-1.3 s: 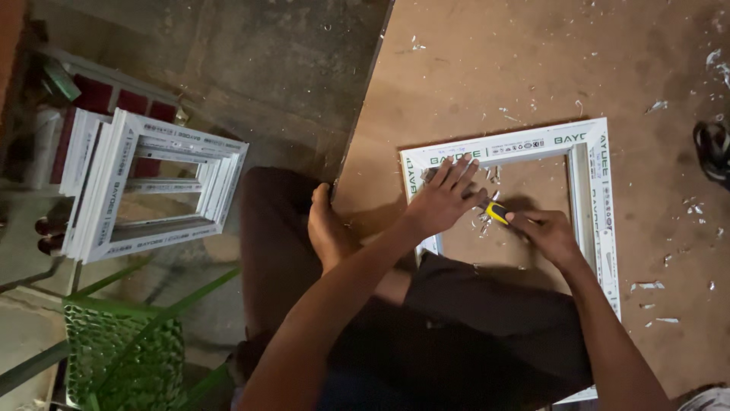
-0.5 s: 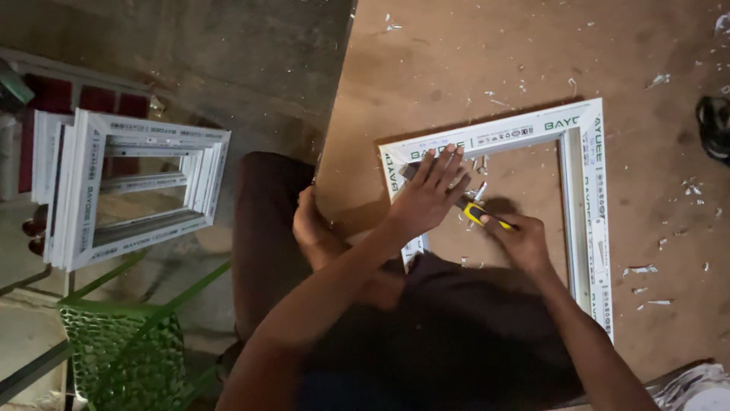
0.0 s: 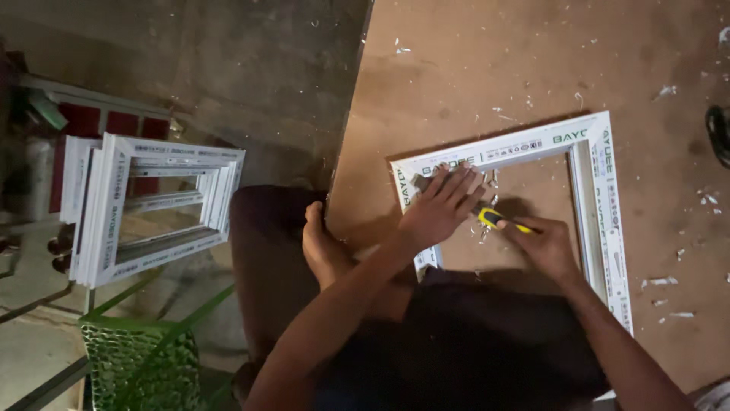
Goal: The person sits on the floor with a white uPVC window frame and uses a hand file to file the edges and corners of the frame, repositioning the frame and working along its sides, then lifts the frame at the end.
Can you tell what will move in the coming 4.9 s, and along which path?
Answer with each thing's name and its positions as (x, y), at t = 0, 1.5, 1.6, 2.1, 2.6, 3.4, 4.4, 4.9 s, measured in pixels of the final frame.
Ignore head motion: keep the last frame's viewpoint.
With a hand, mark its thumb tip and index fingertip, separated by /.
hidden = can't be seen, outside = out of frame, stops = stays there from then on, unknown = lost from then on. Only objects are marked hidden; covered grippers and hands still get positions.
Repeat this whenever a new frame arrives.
hand file with yellow and black handle: (480, 211) (445, 193) (443, 192) (429, 185) (443, 185) (439, 185) (435, 179) (448, 183)
left hand: (463, 211)/(478, 183) (438, 188)/(431, 176) (438, 189)/(433, 174) (435, 184)/(433, 171) (441, 178)/(434, 173) (439, 182)/(432, 176) (432, 181)/(444, 164) (436, 183)/(448, 161)
right hand: (502, 227)/(510, 219) (459, 205)/(467, 199) (457, 204)/(464, 199) (444, 187)/(443, 183) (548, 166)/(533, 177) (563, 163)/(549, 188) (451, 204)/(455, 182) (474, 204)/(479, 185)

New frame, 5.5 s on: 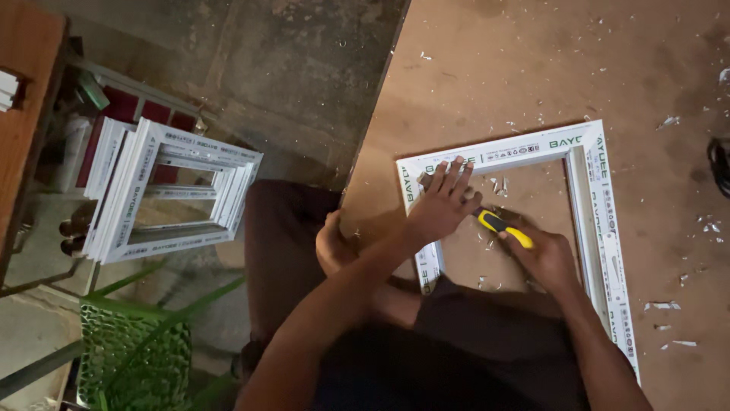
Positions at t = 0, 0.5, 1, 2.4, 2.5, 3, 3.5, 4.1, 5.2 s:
hand file with yellow and black handle: (477, 212) (472, 213) (474, 216) (464, 219) (473, 223) (476, 224) (472, 224) (455, 212) (560, 255)
left hand: (464, 209)/(474, 193) (467, 208)/(463, 199) (468, 210)/(459, 206) (462, 215)/(458, 206) (464, 214)/(455, 208) (468, 214)/(457, 205) (465, 212)/(455, 206) (457, 214)/(450, 204) (408, 172)/(392, 151)
right hand: (503, 237)/(511, 221) (500, 242)/(508, 230) (502, 243)/(510, 229) (491, 241)/(499, 228) (497, 246)/(502, 230) (495, 247)/(501, 230) (492, 247)/(500, 233) (485, 237)/(492, 220) (568, 303)/(556, 298)

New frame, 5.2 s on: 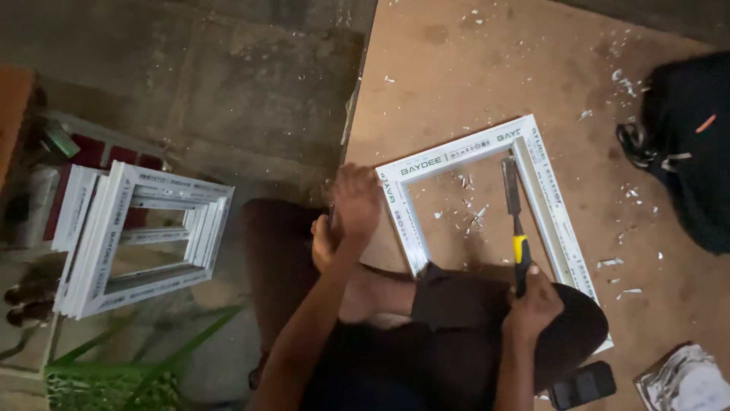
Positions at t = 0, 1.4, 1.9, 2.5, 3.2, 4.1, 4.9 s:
hand file with yellow and black handle: (518, 232) (479, 262) (443, 259) (445, 193) (414, 155) (408, 171) (517, 261)
left hand: (380, 179)/(364, 164) (417, 241)/(401, 212) (395, 232)/(397, 239) (396, 194)/(405, 206) (393, 204)/(384, 208) (387, 201)/(377, 205) (383, 186)/(372, 168)
right hand: (532, 271)/(521, 269) (493, 305)/(495, 293) (451, 274)/(457, 256) (397, 198)/(395, 187) (382, 180)/(383, 176) (386, 193)/(393, 183) (465, 242)/(468, 231)

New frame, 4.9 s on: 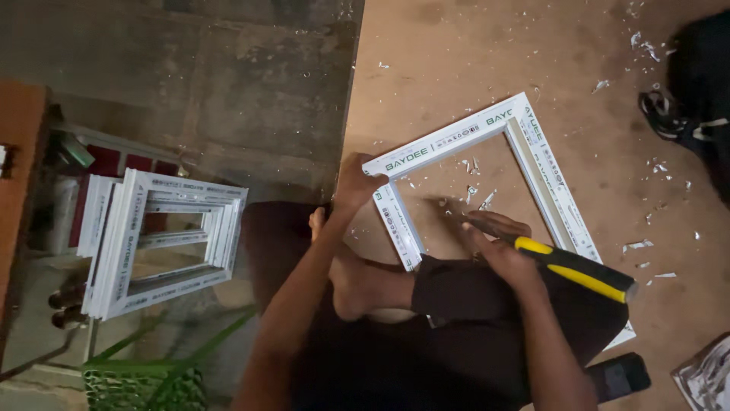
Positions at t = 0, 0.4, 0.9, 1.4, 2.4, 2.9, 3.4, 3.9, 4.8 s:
hand file with yellow and black handle: (527, 245) (534, 249) (530, 244) (529, 242) (529, 234) (527, 231) (452, 146) (410, 130) (413, 140)
left hand: (385, 176)/(373, 159) (382, 176)/(380, 156) (382, 177)/(379, 159) (385, 178)/(382, 161) (365, 171)/(372, 159) (378, 180)/(365, 169) (372, 171)/(367, 168) (366, 165)/(363, 166) (366, 169)/(363, 167)
right hand: (470, 229)/(472, 217) (473, 227)/(476, 216) (470, 223)/(473, 211) (469, 223)/(472, 210) (470, 219)/(473, 208) (469, 218)/(473, 208) (411, 172)/(412, 169) (382, 160)/(386, 150) (382, 168)/(396, 155)

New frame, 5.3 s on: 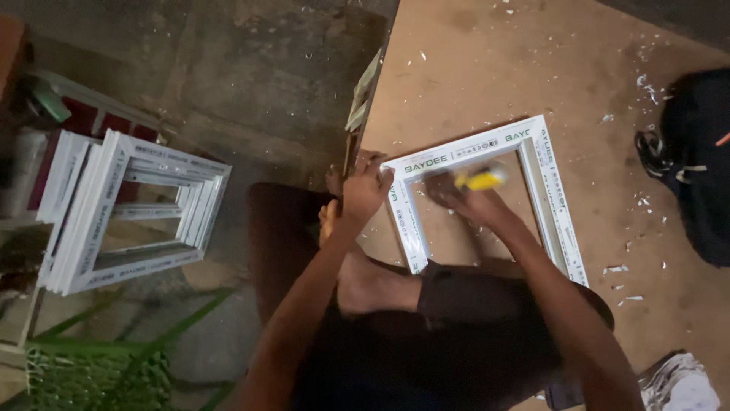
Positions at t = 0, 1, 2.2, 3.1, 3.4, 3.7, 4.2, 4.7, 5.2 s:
hand file with yellow and black handle: (465, 180) (531, 244) (536, 244) (470, 201) (473, 204) (473, 204) (474, 239) (457, 239) (463, 215)
left hand: (389, 171)/(386, 157) (400, 171)/(400, 156) (389, 158)/(399, 151) (381, 161)/(380, 159) (341, 155)/(341, 157) (355, 156)/(348, 154) (414, 218)/(410, 201) (414, 224)/(413, 231) (443, 219)/(441, 191)
right hand: (440, 197)/(442, 179) (484, 228)/(486, 217) (488, 226)/(490, 216) (422, 191)/(421, 186) (427, 195)/(426, 192) (426, 200)/(428, 196) (426, 236)/(424, 227) (467, 256)/(460, 220) (476, 229)/(481, 218)

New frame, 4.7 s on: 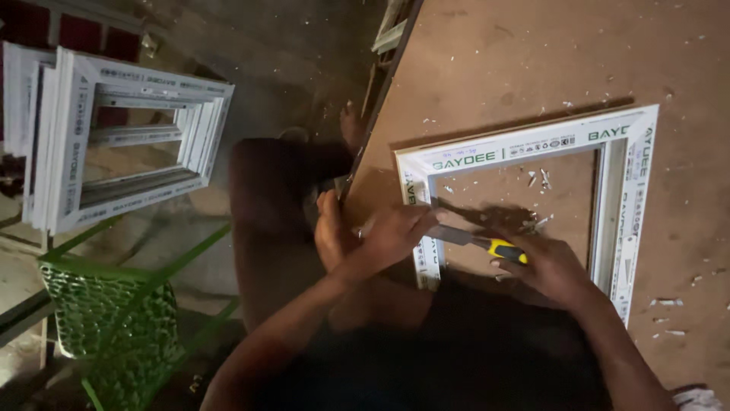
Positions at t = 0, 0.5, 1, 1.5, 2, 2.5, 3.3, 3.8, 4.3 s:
hand file with yellow and black handle: (488, 244) (503, 211) (500, 207) (497, 205) (497, 205) (496, 204) (492, 201) (474, 182) (614, 260)
left hand: (439, 218)/(435, 222) (476, 217)/(482, 181) (474, 217)/(474, 176) (474, 214)/(470, 174) (471, 211)/(469, 171) (467, 209)/(467, 170) (463, 209)/(464, 168) (447, 197)/(422, 152) (415, 146)/(408, 141)
right hand: (495, 264)/(498, 221) (515, 228)/(525, 213) (514, 223)/(524, 204) (511, 221)/(519, 200) (509, 221)/(519, 202) (506, 219)/(518, 201) (499, 215)/(510, 196) (491, 201)/(500, 186) (607, 281)/(583, 268)

